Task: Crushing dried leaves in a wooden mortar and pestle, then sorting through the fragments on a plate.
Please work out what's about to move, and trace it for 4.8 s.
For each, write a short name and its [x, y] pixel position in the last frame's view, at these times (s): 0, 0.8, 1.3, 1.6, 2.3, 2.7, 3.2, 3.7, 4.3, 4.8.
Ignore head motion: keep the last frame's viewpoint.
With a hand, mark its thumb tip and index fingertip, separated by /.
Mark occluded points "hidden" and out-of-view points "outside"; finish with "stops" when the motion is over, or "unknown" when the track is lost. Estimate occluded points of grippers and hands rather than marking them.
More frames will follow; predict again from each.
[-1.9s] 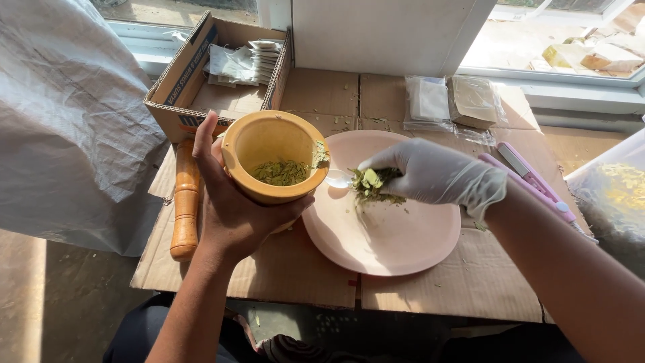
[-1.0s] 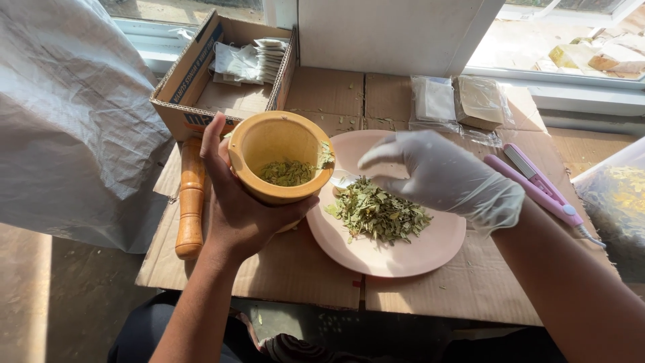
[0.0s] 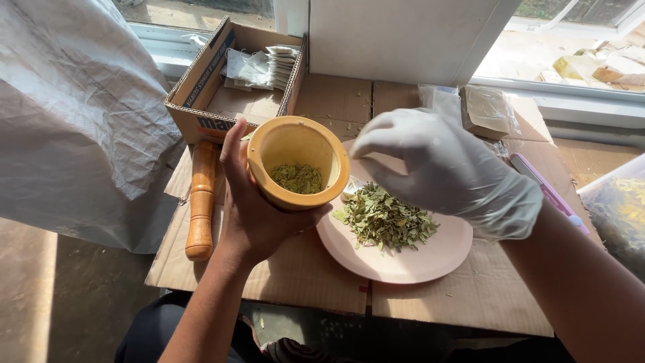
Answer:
wooden mortar: [297, 166] [289, 167] [298, 173] [302, 173] [298, 170] [301, 167] [300, 165] [301, 166] [297, 164] [326, 132]
handful of crushed dried leaves: [296, 178] [289, 179] [292, 177] [294, 176] [299, 175] [296, 149] [383, 125] [396, 219] stops
left hand: [327, 207]/[240, 123] [326, 210]/[245, 126] [336, 215]/[257, 131] [338, 217]/[263, 134] [327, 213]/[255, 129] [327, 208]/[251, 124] [327, 209]/[250, 124] [328, 205]/[250, 124] [329, 202]/[240, 125] [358, 179]/[270, 81]
right hand: [360, 164]/[351, 159] [296, 178]/[317, 176] [274, 179]/[285, 182] [289, 184]/[291, 187] [300, 188]/[285, 185] [303, 157]/[288, 155] [382, 136]/[364, 131] [400, 200]/[385, 193] [358, 164]/[346, 167] [367, 128]/[339, 123]

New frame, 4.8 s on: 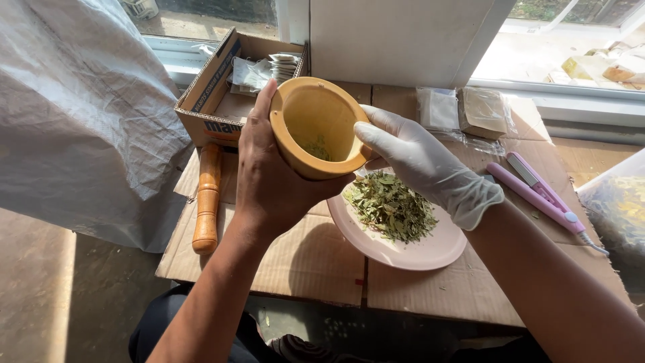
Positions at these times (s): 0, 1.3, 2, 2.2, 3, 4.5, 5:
wooden mortar: [319, 131] [401, 145] [346, 117] [345, 124] [407, 123] [244, 160] [247, 161]
left hand: [350, 175]/[267, 85] [404, 191]/[421, 221] [368, 162]/[298, 90] [368, 168]/[298, 98] [411, 175]/[436, 194] [285, 179]/[189, 149] [281, 184]/[185, 135]
right hand: [356, 127]/[332, 124] [433, 176]/[451, 162] [395, 124]/[393, 101] [387, 117]/[371, 96] [410, 188]/[396, 171] [273, 140]/[263, 128] [287, 141]/[288, 117]

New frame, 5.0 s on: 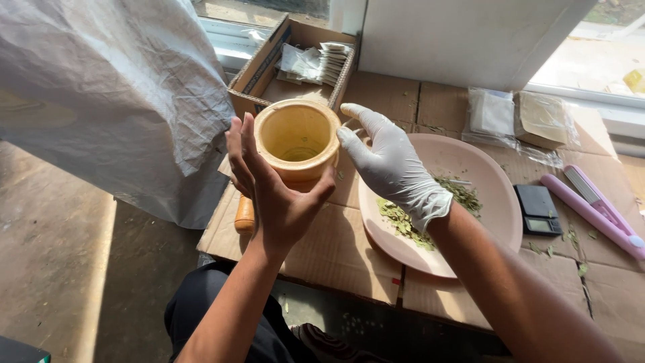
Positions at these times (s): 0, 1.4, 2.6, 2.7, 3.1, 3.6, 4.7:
white plastic spoon: hidden hidden [450, 165] [449, 161] [448, 128] [449, 134] [451, 164]
left hand: [330, 173]/[246, 115] [404, 179]/[403, 175] [424, 163]/[421, 152] [421, 163]/[417, 158] [407, 139]/[406, 136] [408, 144]/[409, 140] [410, 157]/[414, 149]
right hand: [340, 131]/[342, 106] [462, 192]/[457, 185] [471, 175]/[470, 164] [473, 170]/[471, 157] [450, 165]/[441, 146] [456, 177]/[424, 171] [486, 168]/[470, 161]

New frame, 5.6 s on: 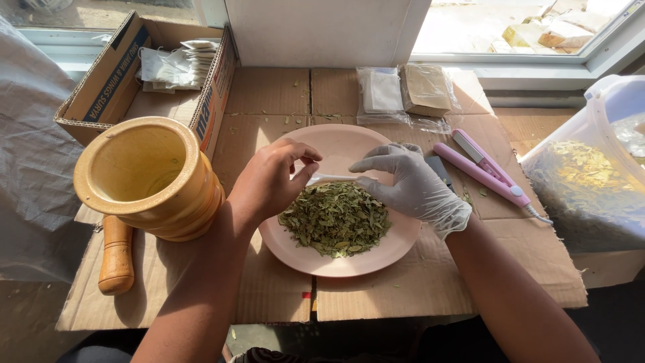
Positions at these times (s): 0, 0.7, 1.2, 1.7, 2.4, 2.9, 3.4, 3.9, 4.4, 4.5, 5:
thin dried leaf stem: hidden hidden [342, 195] [340, 184] [339, 180] [337, 173] hidden hidden hidden hidden hidden
thin dried leaf stem: hidden hidden hidden hidden hidden hidden hidden hidden hidden [330, 192] [345, 174]
left hand: [312, 168]/[318, 159] [320, 191]/[326, 184] [337, 205]/[337, 196] [327, 190]/[328, 186] [323, 184]/[324, 180] [324, 182]/[324, 178] [308, 181]/[311, 174] [315, 196]/[315, 195] [320, 198]/[323, 194] [322, 199]/[325, 194] [316, 188]/[321, 154]
right hand: [359, 183]/[352, 171] [356, 199]/[353, 198] [348, 195]/[346, 194] [351, 191]/[345, 185] [354, 182]/[350, 177] [355, 174]/[350, 167] [364, 165]/[358, 154] [359, 170]/[350, 163] [338, 193]/[328, 182] [338, 197]/[331, 190] [353, 176]/[348, 172]

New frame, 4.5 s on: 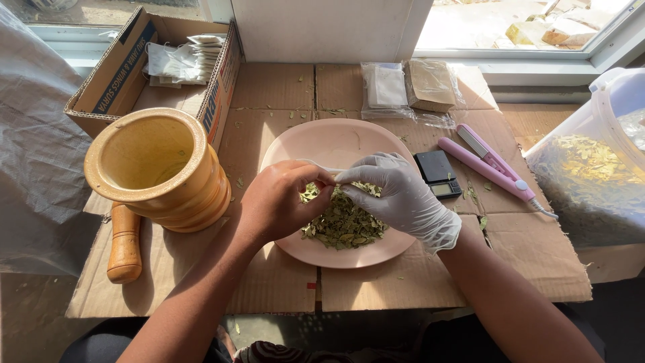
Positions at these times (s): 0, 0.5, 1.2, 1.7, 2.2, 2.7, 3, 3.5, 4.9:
thin dried leaf stem: [336, 184] [350, 167] [355, 138] [344, 150] [344, 150] [344, 150] [344, 150] [344, 150] hidden
left hand: [327, 190]/[331, 186] [322, 180]/[326, 146] [316, 175]/[317, 143] [314, 174]/[314, 142] [314, 170]/[311, 126] [312, 173]/[316, 168] [318, 173]/[318, 170] [312, 172]/[308, 172] [323, 159]/[324, 160]
right hand: [343, 189]/[336, 181] [358, 169]/[353, 164] [359, 137]/[353, 127] [357, 151]/[345, 147] [332, 167]/[327, 162] [352, 150]/[349, 146] [361, 147]/[357, 136] [364, 147]/[360, 137] [330, 174]/[326, 172]

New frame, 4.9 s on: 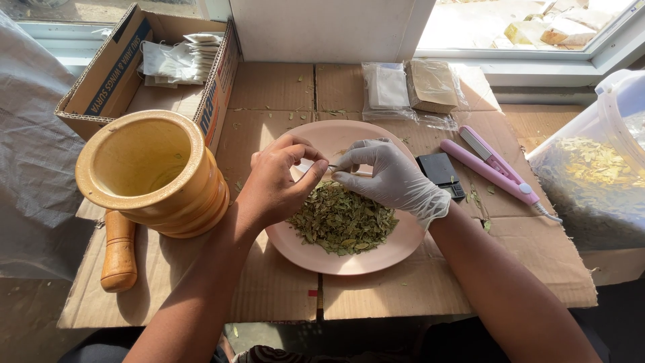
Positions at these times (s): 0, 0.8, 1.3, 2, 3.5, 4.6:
thin dried leaf stem: [333, 165] [335, 174] [335, 167] [354, 148] hidden hidden
left hand: [324, 163]/[326, 164] [325, 177]/[325, 176] [323, 177]/[323, 176] [322, 188]/[322, 184] [314, 172]/[315, 170] [310, 185]/[307, 184]
right hand: [332, 178]/[328, 176] [343, 172]/[337, 169] [344, 166]/[340, 164] [361, 150]/[358, 144] [344, 169]/[336, 166] [337, 178]/[327, 174]

